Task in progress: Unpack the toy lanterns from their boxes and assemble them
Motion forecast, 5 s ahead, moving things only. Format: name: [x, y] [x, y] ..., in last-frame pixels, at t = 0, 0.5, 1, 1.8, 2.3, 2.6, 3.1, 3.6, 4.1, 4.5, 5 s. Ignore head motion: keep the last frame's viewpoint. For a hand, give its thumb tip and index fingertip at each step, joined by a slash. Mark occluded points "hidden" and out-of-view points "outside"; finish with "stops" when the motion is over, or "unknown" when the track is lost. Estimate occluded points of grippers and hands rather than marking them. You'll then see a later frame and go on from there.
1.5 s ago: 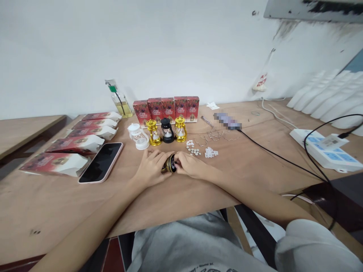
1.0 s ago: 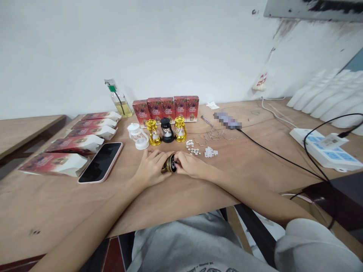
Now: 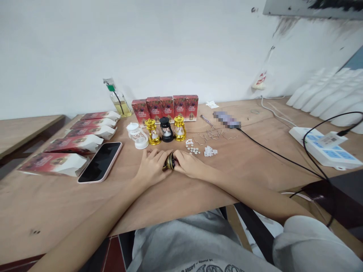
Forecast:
bronze toy lantern: [167, 162] [166, 160] [165, 159] [165, 159] [165, 158] [160, 156] [159, 155] [160, 155] [160, 156] [160, 155] [156, 153]
left hand: [170, 165]/[172, 153] [169, 164]/[171, 151] [168, 164]/[169, 150] [168, 164]/[169, 150] [168, 162]/[170, 149] [167, 158]/[177, 151] [164, 155]/[170, 145] [164, 157]/[170, 145] [165, 158]/[169, 145] [165, 159]/[169, 145] [159, 154]/[170, 147]
right hand: [174, 163]/[174, 161] [175, 162]/[174, 163] [187, 151]/[186, 151] [189, 148]/[189, 148] [180, 155]/[175, 157] [179, 159]/[176, 157] [177, 158]/[175, 155] [183, 156]/[187, 154] [193, 145]/[188, 142] [187, 149]/[189, 145] [189, 159]/[193, 155]

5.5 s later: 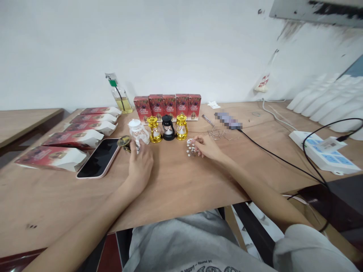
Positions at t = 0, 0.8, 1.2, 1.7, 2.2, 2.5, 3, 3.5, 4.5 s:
bronze toy lantern: [128, 145] [122, 143] [123, 134] stops
red cardboard lantern box: [194, 107] [194, 107] [193, 107] [194, 106] [217, 85] [170, 143] [170, 150] [154, 138] [160, 144]
left hand: [147, 155]/[155, 148] [147, 152]/[139, 153] [149, 147]/[147, 149] [156, 152]/[150, 160] [158, 146]/[145, 156] [148, 143]/[159, 145] [163, 156]/[167, 145] [144, 136]/[148, 135] [149, 143]/[153, 143]
right hand: [191, 142]/[192, 145] [193, 138]/[194, 143] [197, 115]/[193, 103] [189, 109]/[192, 98] [221, 84]/[233, 67] [197, 134]/[198, 118] [193, 140]/[187, 129] [183, 144]/[177, 139] [181, 146]/[184, 131]

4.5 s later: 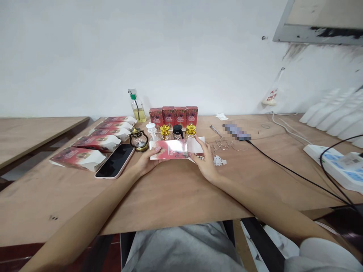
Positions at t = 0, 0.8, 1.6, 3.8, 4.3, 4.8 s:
red cardboard lantern box: [171, 150] [169, 153] [174, 155] [151, 102] [194, 121] [201, 129]
left hand: [161, 149]/[164, 149] [157, 147]/[161, 147] [164, 151]/[168, 153] [126, 98]/[133, 99] [186, 134]/[204, 113] [191, 146]/[206, 130]
right hand: [190, 153]/[193, 139] [185, 160]/[184, 152] [190, 158]/[190, 155] [204, 139]/[209, 128] [219, 122]/[205, 123] [212, 126]/[210, 129]

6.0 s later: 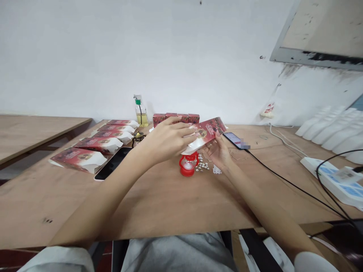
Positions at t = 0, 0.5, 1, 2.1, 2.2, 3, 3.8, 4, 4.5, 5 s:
red cardboard lantern box: [204, 134] [214, 138] [195, 130] [114, 119] stops
red toy lantern: [189, 164] [189, 164] [189, 164] [191, 160] [191, 160] [178, 165] [179, 161] [181, 164] [178, 165] [175, 163]
left hand: [189, 141]/[196, 140] [206, 164]/[209, 168] [189, 137]/[206, 130] [133, 112]/[124, 99] [134, 113]/[128, 99] [185, 176]/[181, 162] [180, 163]/[177, 157] [176, 159]/[179, 159] [172, 158]/[174, 159] [168, 156]/[172, 155]
right hand: [216, 132]/[211, 132] [218, 131]/[211, 133] [218, 130]/[204, 130] [187, 172]/[193, 149] [186, 171]/[193, 149] [186, 175]/[186, 160] [202, 154]/[207, 161] [204, 150]/[207, 158] [197, 158]/[200, 163] [219, 138]/[220, 142]

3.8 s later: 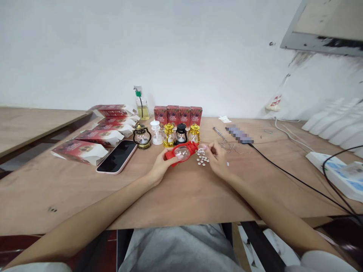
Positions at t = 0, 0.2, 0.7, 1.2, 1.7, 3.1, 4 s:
red toy lantern: [181, 153] [183, 156] [180, 157] [177, 156] [177, 156] [174, 156] [179, 165]
left hand: [182, 156]/[179, 151] [178, 152]/[181, 152] [174, 151]/[176, 152] [170, 149]/[174, 148] [171, 150]/[174, 149] [179, 160]/[176, 144] [183, 166]/[186, 154]
right hand: [204, 147]/[209, 155] [207, 143]/[210, 151] [200, 151]/[203, 156] [223, 131]/[223, 136] [211, 140]/[210, 137] [186, 166]/[187, 161] [185, 166]/[184, 167]

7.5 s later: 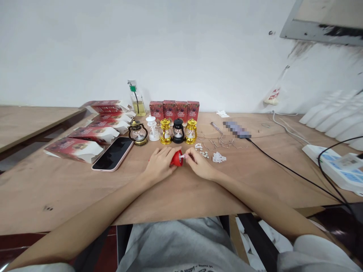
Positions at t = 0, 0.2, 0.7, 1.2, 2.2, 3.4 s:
small white battery cover: [183, 156] [195, 144] hidden hidden hidden hidden
right hand: [186, 154]/[187, 158] [197, 144]/[197, 147] [200, 145]/[200, 146] [199, 145]/[196, 144] [183, 156]/[182, 157] [182, 156]/[181, 157]

